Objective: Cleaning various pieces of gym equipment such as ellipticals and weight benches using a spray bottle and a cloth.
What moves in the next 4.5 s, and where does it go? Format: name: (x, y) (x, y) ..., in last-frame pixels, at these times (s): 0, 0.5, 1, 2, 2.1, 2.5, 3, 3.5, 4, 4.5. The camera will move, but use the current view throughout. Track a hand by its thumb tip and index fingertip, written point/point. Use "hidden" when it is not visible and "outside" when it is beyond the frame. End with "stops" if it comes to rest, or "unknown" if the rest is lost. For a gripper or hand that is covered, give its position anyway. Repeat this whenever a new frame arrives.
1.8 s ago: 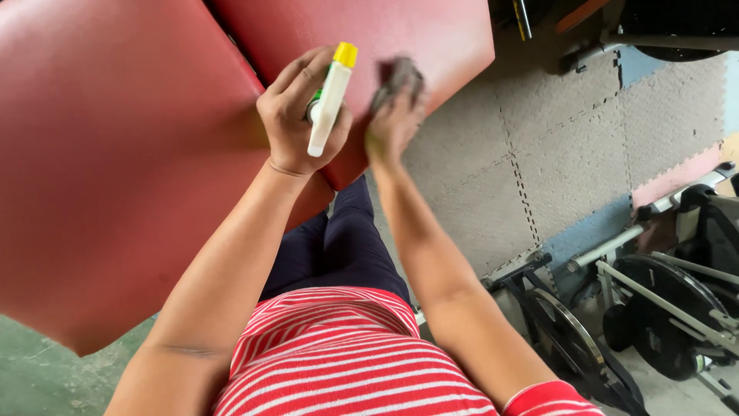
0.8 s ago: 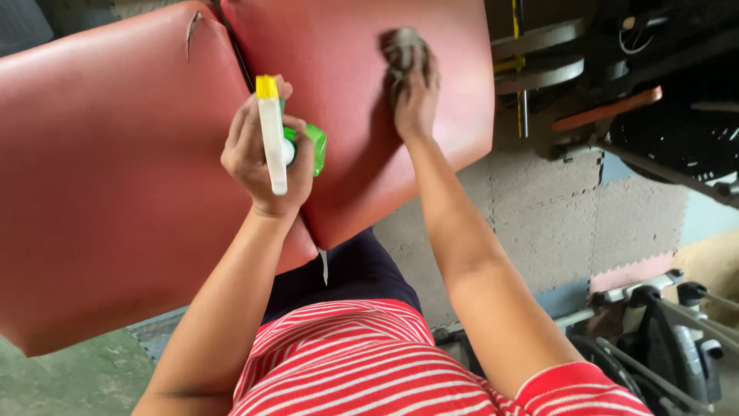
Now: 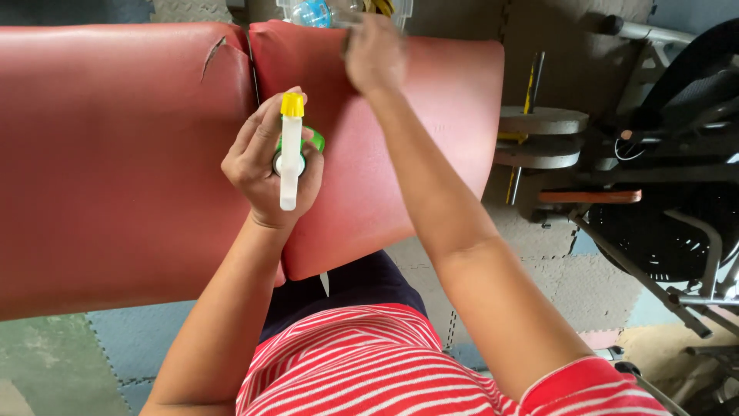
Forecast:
green spray bottle with white trigger head and yellow nozzle: (293, 153) (362, 160) (408, 181) (433, 257) (436, 252) (446, 233) (483, 213) (448, 191) (447, 168) (444, 161)
gray-brown cleaning cloth: (358, 30) (407, 48) (404, 130) (417, 240) (414, 239) (469, 205) (480, 181) (484, 107) (438, 55) (384, 47)
left hand: (299, 138)/(289, 91) (369, 144)/(375, 103) (414, 167)/(436, 136) (444, 251)/(468, 236) (447, 251)/(468, 232) (451, 230)/(478, 214) (486, 203)/(510, 187) (449, 183)/(464, 158) (454, 163)/(462, 145) (456, 154)/(457, 125)
right hand: (358, 29)/(358, 19) (421, 56)/(415, 35) (399, 159)/(398, 140) (387, 235)/(414, 222) (384, 243)/(406, 228) (463, 213)/(476, 209) (482, 187)/(488, 177) (472, 132)/(481, 108) (442, 73)/(444, 45) (388, 67)/(381, 43)

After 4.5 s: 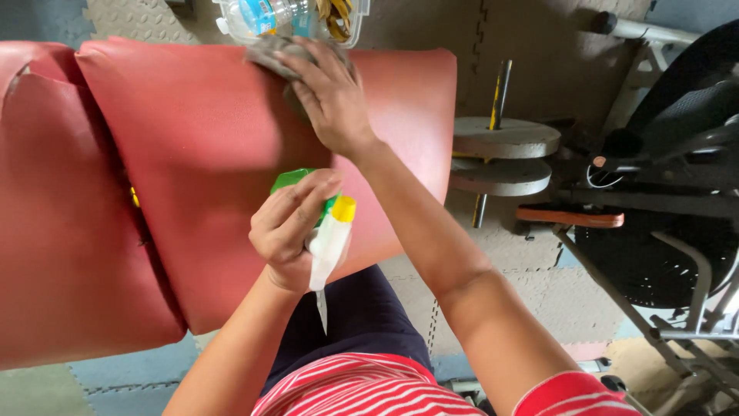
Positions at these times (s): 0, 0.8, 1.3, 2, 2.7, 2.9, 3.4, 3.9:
green spray bottle with white trigger head and yellow nozzle: (321, 225) (239, 295) (142, 380) outside outside outside outside outside
gray-brown cleaning cloth: (291, 60) (335, 115) (106, 269) (11, 320) outside (95, 336) (80, 14) outside
left hand: (345, 211)/(334, 181) (259, 259)/(234, 237) (155, 365)/(133, 351) outside outside outside outside outside
right hand: (298, 85)/(287, 56) (347, 137)/(351, 106) (135, 247)/(80, 246) (34, 340)/outside (18, 340)/outside (111, 353)/(74, 343) outside (13, 364)/outside

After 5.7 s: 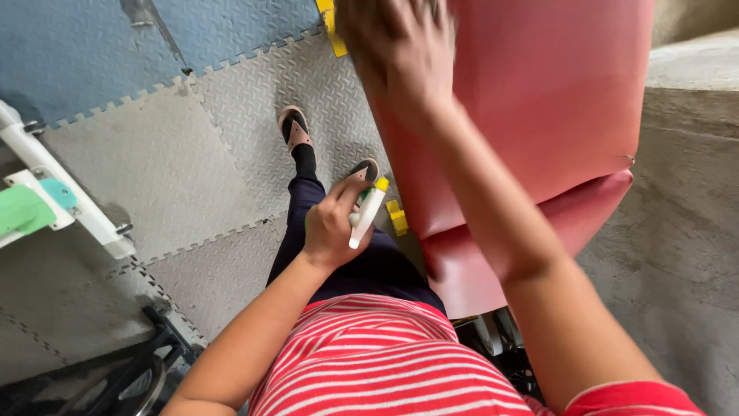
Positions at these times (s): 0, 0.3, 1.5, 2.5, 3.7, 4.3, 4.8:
green spray bottle with white trigger head and yellow nozzle: (363, 214) (354, 194) (258, 59) (339, 37) outside outside outside
gray-brown cleaning cloth: (375, 29) (437, 212) outside outside outside outside outside
left hand: (366, 217)/(368, 184) (356, 197)/(362, 164) (268, 62)/(269, 11) (348, 33)/(346, 2) outside outside outside
right hand: (350, 42)/(348, 9) (411, 235)/(413, 214) outside outside outside outside outside

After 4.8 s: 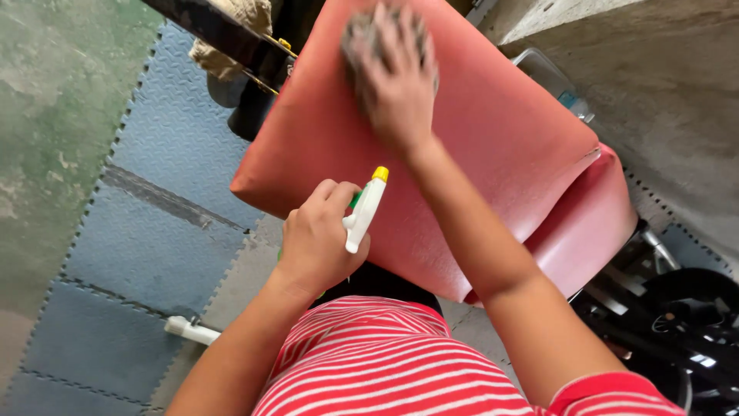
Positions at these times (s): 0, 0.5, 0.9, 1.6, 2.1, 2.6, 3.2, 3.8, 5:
green spray bottle with white trigger head and yellow nozzle: (358, 215) (353, 206) (355, 184) (304, 135) (375, 211) (478, 261) (433, 283) (354, 302) (166, 316)
gray-brown cleaning cloth: (381, 49) (469, 195) (499, 51) (439, 24) outside (567, 116) (490, 138) (378, 167) (237, 166)
left hand: (358, 227)/(356, 192) (368, 202)/(366, 182) (359, 191)/(373, 156) (325, 127)/(335, 100) (396, 200)/(414, 177) (493, 256)/(512, 237) (439, 264)/(449, 248) (358, 280)/(353, 266) (177, 294)/(150, 282)
right hand: (366, 75)/(362, 47) (451, 195)/(470, 170) (472, 53)/(489, 26) (412, 24)/outside outside (569, 114)/(571, 107) (473, 163)/(477, 135) (383, 191)/(363, 173) (225, 195)/(218, 183)

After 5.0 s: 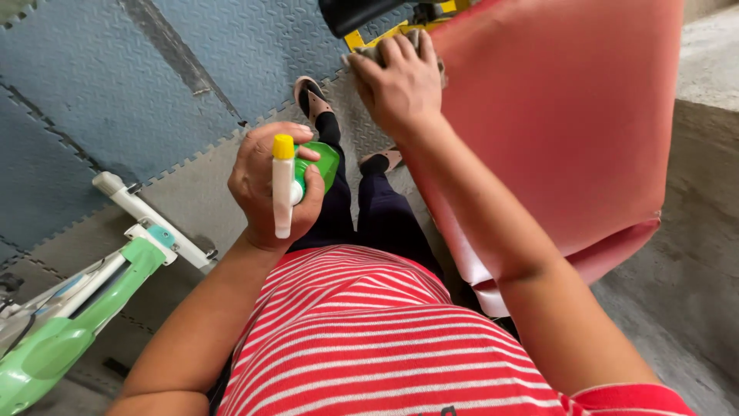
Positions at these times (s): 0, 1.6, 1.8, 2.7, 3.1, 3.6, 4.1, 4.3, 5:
green spray bottle with white trigger head and yellow nozzle: (297, 181) outside outside outside outside outside hidden hidden hidden
gray-brown cleaning cloth: (390, 55) hidden outside outside outside outside outside outside outside
left hand: (310, 163)/(305, 136) outside outside outside outside outside unknown

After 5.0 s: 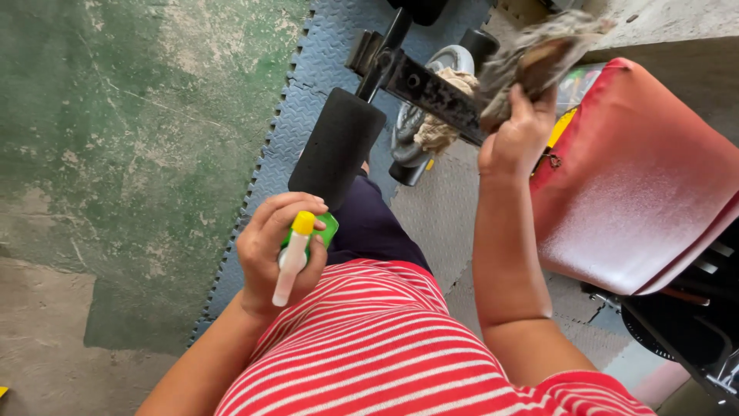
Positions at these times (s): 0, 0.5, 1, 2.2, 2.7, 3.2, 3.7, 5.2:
green spray bottle with white trigger head and yellow nozzle: (300, 248) (254, 230) (236, 179) (322, 90) outside outside (718, 49) (538, 82)
gray-brown cleaning cloth: (537, 60) (414, 59) (324, 74) outside outside (571, 6) (680, 81) (563, 40)
black foam roller pad: (420, 9) (420, 9) (420, 9) (420, 9) outside outside (664, 124) (694, 83)
left hand: (316, 229)/(319, 207) (275, 207)/(262, 175) (253, 155)/(231, 117) (356, 83)/(348, 42) outside outside (716, 56)/outside (547, 78)/(580, 26)
right hand: (510, 87)/(521, 56) (426, 84)/(428, 52) (342, 78)/(343, 57) outside outside unknown

